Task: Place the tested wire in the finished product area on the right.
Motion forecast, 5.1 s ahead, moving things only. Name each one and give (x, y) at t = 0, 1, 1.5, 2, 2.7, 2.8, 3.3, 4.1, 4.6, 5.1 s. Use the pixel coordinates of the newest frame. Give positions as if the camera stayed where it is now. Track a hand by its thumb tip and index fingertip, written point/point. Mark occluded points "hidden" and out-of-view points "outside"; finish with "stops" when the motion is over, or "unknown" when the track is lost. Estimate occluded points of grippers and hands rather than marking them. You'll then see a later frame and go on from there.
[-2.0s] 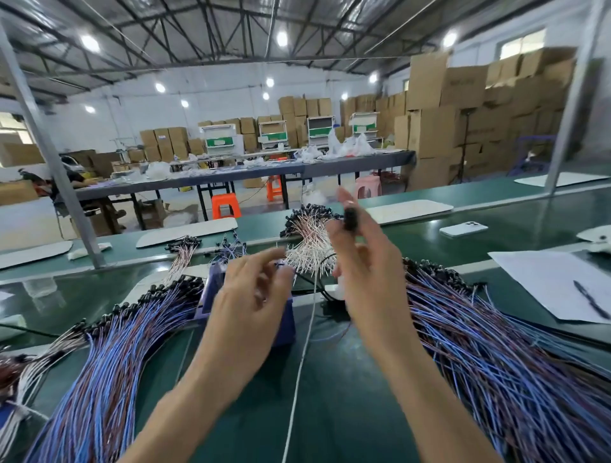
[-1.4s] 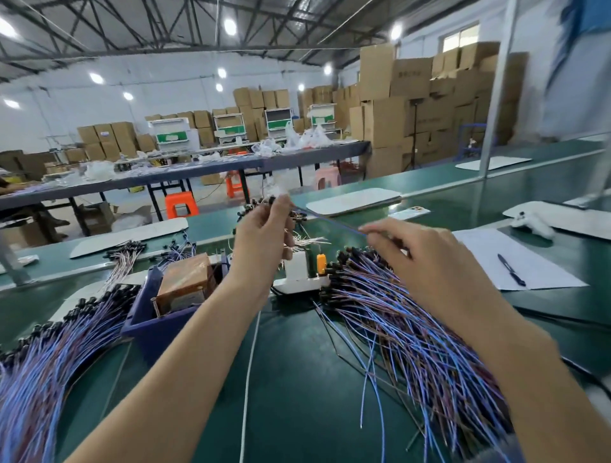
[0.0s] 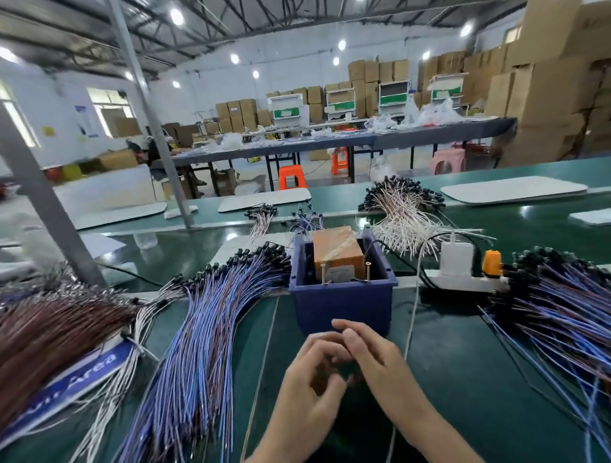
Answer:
blue and brown wire with black indicator lamp: hidden hidden hidden hidden hidden (171, 242) (390, 354) (398, 354) (394, 422) (388, 418)
left hand: (338, 374)/(357, 366) (377, 406)/(405, 420) (364, 394)/(388, 406) (230, 292)/(251, 288) (165, 285)/(173, 301) (171, 245)/(183, 253) (385, 358)/(379, 364) (313, 316)/(315, 306) (342, 335)/(355, 321) (381, 357)/(381, 339)
right hand: (341, 331)/(328, 322) (335, 344)/(324, 331) (333, 350)/(327, 348) (370, 316)/(351, 309) (387, 319)/(367, 318) (389, 316)/(369, 316) (452, 299)/(428, 294) (483, 304)/(470, 311) (391, 317)/(380, 316) (369, 362)/(354, 332)

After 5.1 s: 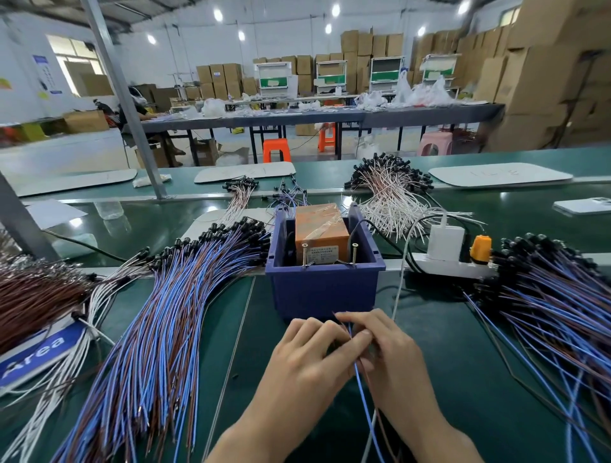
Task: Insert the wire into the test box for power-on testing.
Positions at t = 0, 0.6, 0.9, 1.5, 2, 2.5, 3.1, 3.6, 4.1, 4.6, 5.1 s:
blue and brown wire with black indicator lamp: (368, 415) (355, 419) (350, 428) (357, 428) (357, 400) (332, 368) (335, 378) (351, 388) stops
left hand: (364, 350)/(365, 329) (345, 337)/(352, 317) (341, 331)/(340, 320) (300, 310)/(300, 306) (273, 295)/(277, 275) (260, 265)/(264, 251) (262, 271)/(261, 257) (277, 273)/(282, 267) (283, 275)/(289, 266) (286, 273)/(291, 264) (290, 274)/(293, 266)
right hand: (350, 352)/(335, 320) (342, 340)/(333, 325) (340, 336)/(333, 320) (368, 312)/(362, 321) (392, 309)/(389, 305) (370, 272)/(368, 275) (368, 280)/(370, 279) (375, 270)/(375, 280) (361, 261)/(361, 266) stops

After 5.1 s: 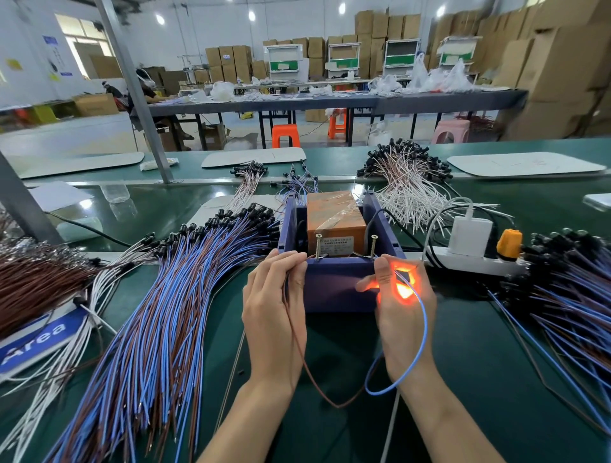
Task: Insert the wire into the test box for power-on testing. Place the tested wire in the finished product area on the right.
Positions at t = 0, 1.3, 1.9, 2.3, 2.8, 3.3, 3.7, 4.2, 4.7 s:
blue and brown wire with black indicator lamp: (369, 391) (330, 412) (467, 337) outside outside hidden hidden hidden hidden
left hand: (303, 267)/(306, 257) (288, 300)/(294, 288) (327, 228)/(353, 215) outside outside (609, 287)/(556, 310) (385, 349)/(372, 376) (282, 313)/(301, 334) (154, 274)/(152, 282)
right hand: (383, 253)/(380, 260) (385, 314)/(390, 282) outside unknown

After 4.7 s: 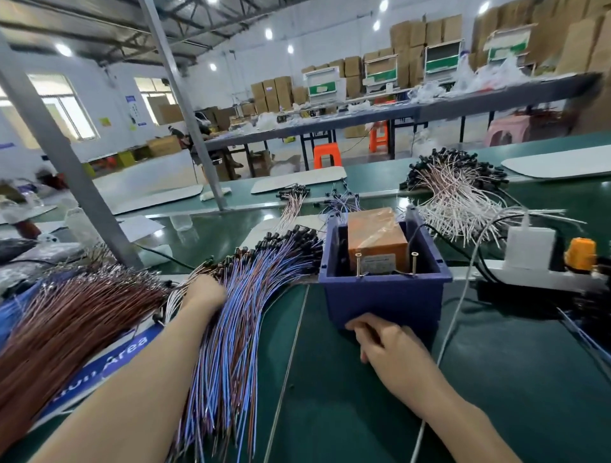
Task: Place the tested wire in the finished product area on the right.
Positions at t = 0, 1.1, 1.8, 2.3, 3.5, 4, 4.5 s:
blue and brown wire with black indicator lamp: hidden (317, 373) (424, 329) (356, 359) (395, 414) (426, 435) (407, 398)
left hand: (214, 293)/(213, 300) (423, 290)/(421, 289) (399, 320)/(395, 311) (276, 297)/(281, 296) (415, 337)/(409, 323) (381, 322)/(386, 284) (324, 302)/(315, 271)
right hand: (357, 324)/(343, 327) (479, 283)/(400, 278) (514, 288)/(500, 270) (425, 325)/(399, 301) (422, 320)/(402, 326) (437, 311)/(433, 300) (435, 306)/(437, 303)

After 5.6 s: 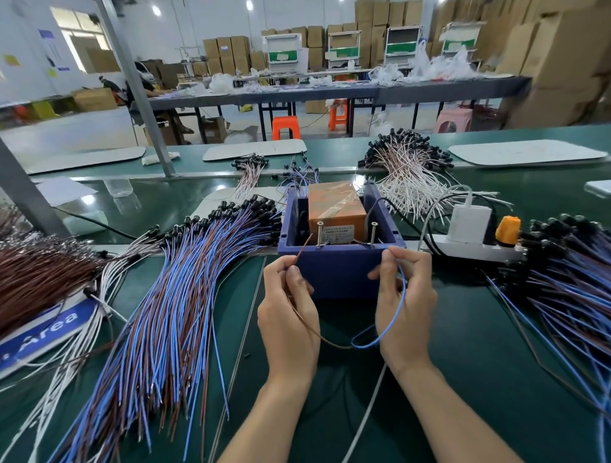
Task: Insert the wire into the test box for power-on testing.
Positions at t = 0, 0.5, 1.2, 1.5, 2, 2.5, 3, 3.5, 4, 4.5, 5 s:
blue and brown wire with black indicator lamp: (355, 346) (354, 345) (354, 346) (354, 348) (354, 346) (346, 354) (362, 346) (370, 360) (406, 303) outside outside
left hand: (292, 269)/(298, 262) (293, 270)/(299, 265) (295, 270)/(301, 265) (296, 271)/(302, 266) (293, 270)/(300, 266) (288, 271)/(296, 265) (275, 290)/(284, 281) (267, 356)/(254, 288) outside/(603, 263) outside outside
right hand: (389, 255)/(389, 256) (385, 254)/(384, 256) (383, 253)/(382, 256) (384, 256)/(384, 258) (383, 255)/(381, 258) (384, 268)/(383, 270) (374, 317)/(369, 306) (431, 325)/(450, 290) outside outside outside

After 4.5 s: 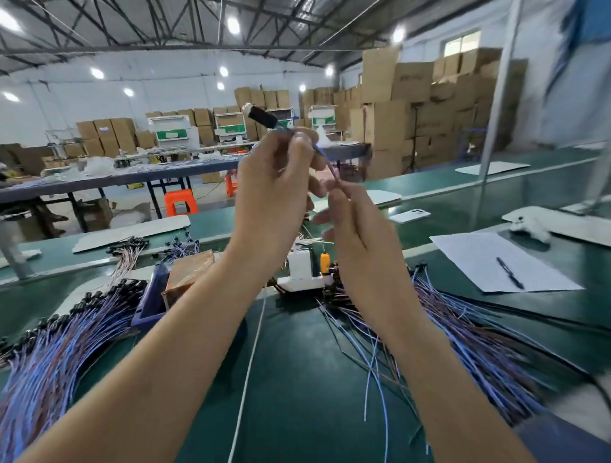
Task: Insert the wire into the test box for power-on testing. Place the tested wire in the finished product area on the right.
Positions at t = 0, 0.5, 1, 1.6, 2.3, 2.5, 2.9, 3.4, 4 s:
blue and brown wire with black indicator lamp: (330, 169) (388, 274) hidden hidden hidden hidden hidden hidden hidden
blue and brown wire with black indicator lamp: hidden hidden hidden hidden hidden hidden outside (200, 351) (224, 372)
left hand: (300, 138)/(321, 143) (354, 250)/(359, 262) (308, 323)/(310, 343) (64, 343)/(73, 347) outside outside (10, 268)/(18, 268) (198, 378)/(198, 378) (212, 371)/(219, 358)
right hand: (337, 191)/(319, 185) (419, 280)/(415, 283) (311, 320)/(306, 303) (202, 353)/(189, 348) (209, 350)/(197, 347) (209, 348)/(197, 346) (209, 344)/(205, 319) (254, 329)/(242, 304) (286, 303)/(265, 319)

